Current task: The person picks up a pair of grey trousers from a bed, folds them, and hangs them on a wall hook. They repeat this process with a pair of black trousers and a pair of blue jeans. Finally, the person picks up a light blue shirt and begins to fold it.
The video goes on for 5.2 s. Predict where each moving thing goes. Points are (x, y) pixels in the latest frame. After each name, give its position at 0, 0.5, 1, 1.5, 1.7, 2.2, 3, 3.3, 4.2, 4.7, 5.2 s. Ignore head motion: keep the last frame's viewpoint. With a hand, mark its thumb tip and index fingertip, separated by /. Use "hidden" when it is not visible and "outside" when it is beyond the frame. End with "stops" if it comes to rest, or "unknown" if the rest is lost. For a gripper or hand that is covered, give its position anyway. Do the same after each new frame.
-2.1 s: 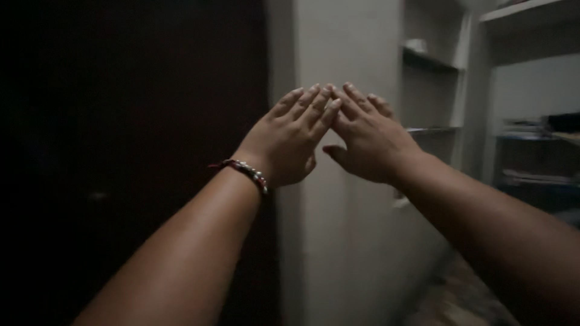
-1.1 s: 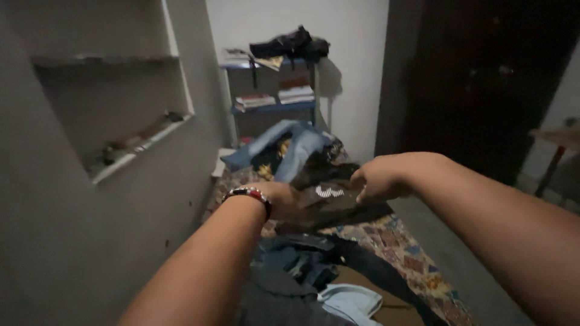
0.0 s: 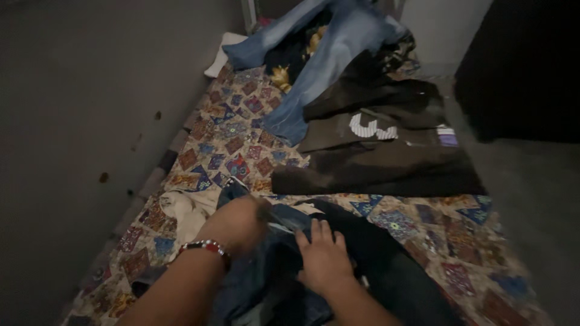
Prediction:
dark blue jeans: (267, 267) (277, 242) (399, 89) (308, 205) (244, 230) (302, 226) (380, 170) (408, 115) hidden hidden (508, 36)
left hand: (261, 222)/(269, 211) (243, 209)/(266, 179) outside unknown
right hand: (304, 274)/(300, 232) (299, 207)/(286, 204) unknown

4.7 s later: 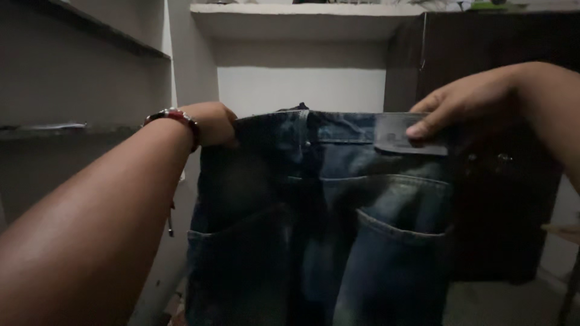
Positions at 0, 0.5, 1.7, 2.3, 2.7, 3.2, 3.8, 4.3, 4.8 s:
dark blue jeans: (319, 222) (324, 233) (348, 241) (344, 264) (333, 257) (322, 258) (308, 263) (291, 269) (325, 259)
left hand: (239, 146)/(238, 134) (247, 181)/(236, 174) (299, 166)/(292, 169) (329, 205)/(318, 204) (337, 174)/(321, 183) (328, 189)/(318, 186) (302, 184)/(302, 182) (261, 172)/(268, 171) (276, 190)/(261, 186)
right hand: (409, 141)/(406, 140) (418, 153)/(411, 145) (390, 195)/(400, 189) (349, 180)/(347, 187) (348, 194)/(344, 192) (323, 163)/(333, 171) (319, 199)/(320, 204) (366, 240)/(352, 239) (407, 206)/(402, 199)

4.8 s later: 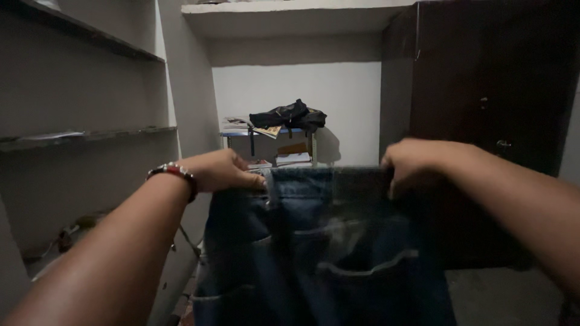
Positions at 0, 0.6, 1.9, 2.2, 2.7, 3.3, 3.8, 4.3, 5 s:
dark blue jeans: (317, 249) (335, 239) (341, 256) (359, 250) (346, 252) (340, 248) (350, 245) (353, 259) (332, 247)
left hand: (265, 184)/(250, 182) (261, 206)/(251, 193) (343, 193)/(335, 184) (305, 204)/(299, 204) (314, 198)/(315, 187) (298, 199)/(309, 191) (326, 181)/(308, 168) (325, 201)/(321, 194) (290, 145)/(290, 147)
right hand: (394, 192)/(389, 187) (417, 168)/(418, 165) (336, 210)/(332, 185) (355, 181)/(365, 182) (357, 187)/(353, 173) (383, 184)/(379, 185) (365, 185)/(378, 188) (343, 186)/(350, 187) (369, 221)/(368, 220)

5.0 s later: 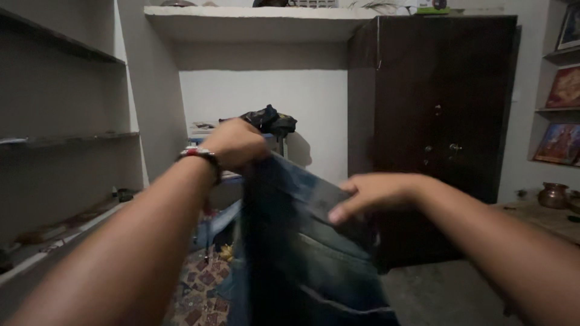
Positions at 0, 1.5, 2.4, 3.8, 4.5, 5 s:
dark blue jeans: (304, 249) (321, 249) (324, 249) (285, 241) (309, 244) (323, 249)
left hand: (260, 151)/(261, 153) (294, 171)/(277, 170) (289, 168)/(284, 164) (206, 150)/(231, 150) (300, 164)/(293, 178) (309, 174)/(297, 185)
right hand: (338, 222)/(337, 221) (321, 200)/(322, 199) (297, 162)/(296, 153) (304, 187)/(307, 195) (309, 177)/(308, 182) (314, 165)/(320, 172)

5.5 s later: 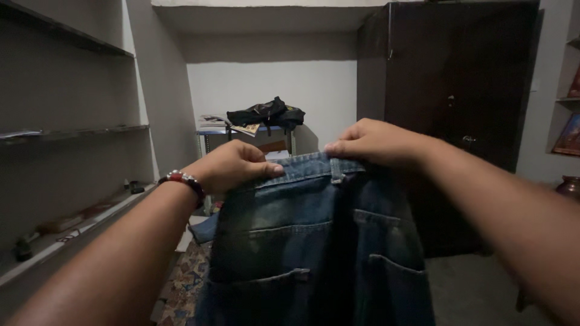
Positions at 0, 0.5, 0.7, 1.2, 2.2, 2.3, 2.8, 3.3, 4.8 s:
dark blue jeans: (317, 245) (325, 254) (320, 247) (301, 231) (161, 211) (58, 222) hidden hidden hidden
left hand: (280, 173)/(266, 182) (307, 166)/(316, 158) (302, 153)/(300, 148) (267, 118)/(270, 108) unknown
right hand: (327, 149)/(343, 167) (308, 150)/(310, 152) (307, 147)/(311, 146) (276, 137)/(274, 117) unknown

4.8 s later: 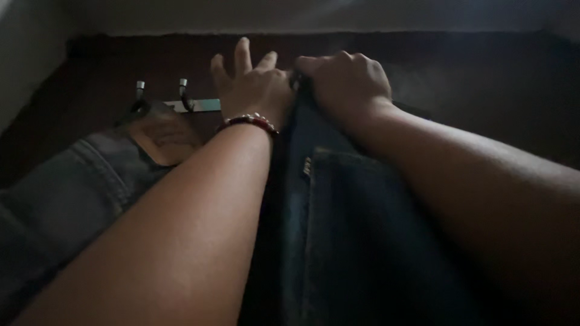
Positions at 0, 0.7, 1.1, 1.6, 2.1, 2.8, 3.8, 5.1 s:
dark blue jeans: (362, 231) (371, 223) (323, 255) (277, 317) (221, 309) (221, 309) hidden hidden
left hand: (294, 82)/(290, 83) (296, 90)/(273, 87) (273, 122)/(265, 117) (214, 250)/(194, 216) outside/(194, 287) outside/(294, 283) outside unknown
right hand: (318, 73)/(304, 71) (305, 86)/(307, 85) (291, 130)/(281, 112) (245, 223)/(268, 192) outside/(211, 278) outside/(307, 282) unknown

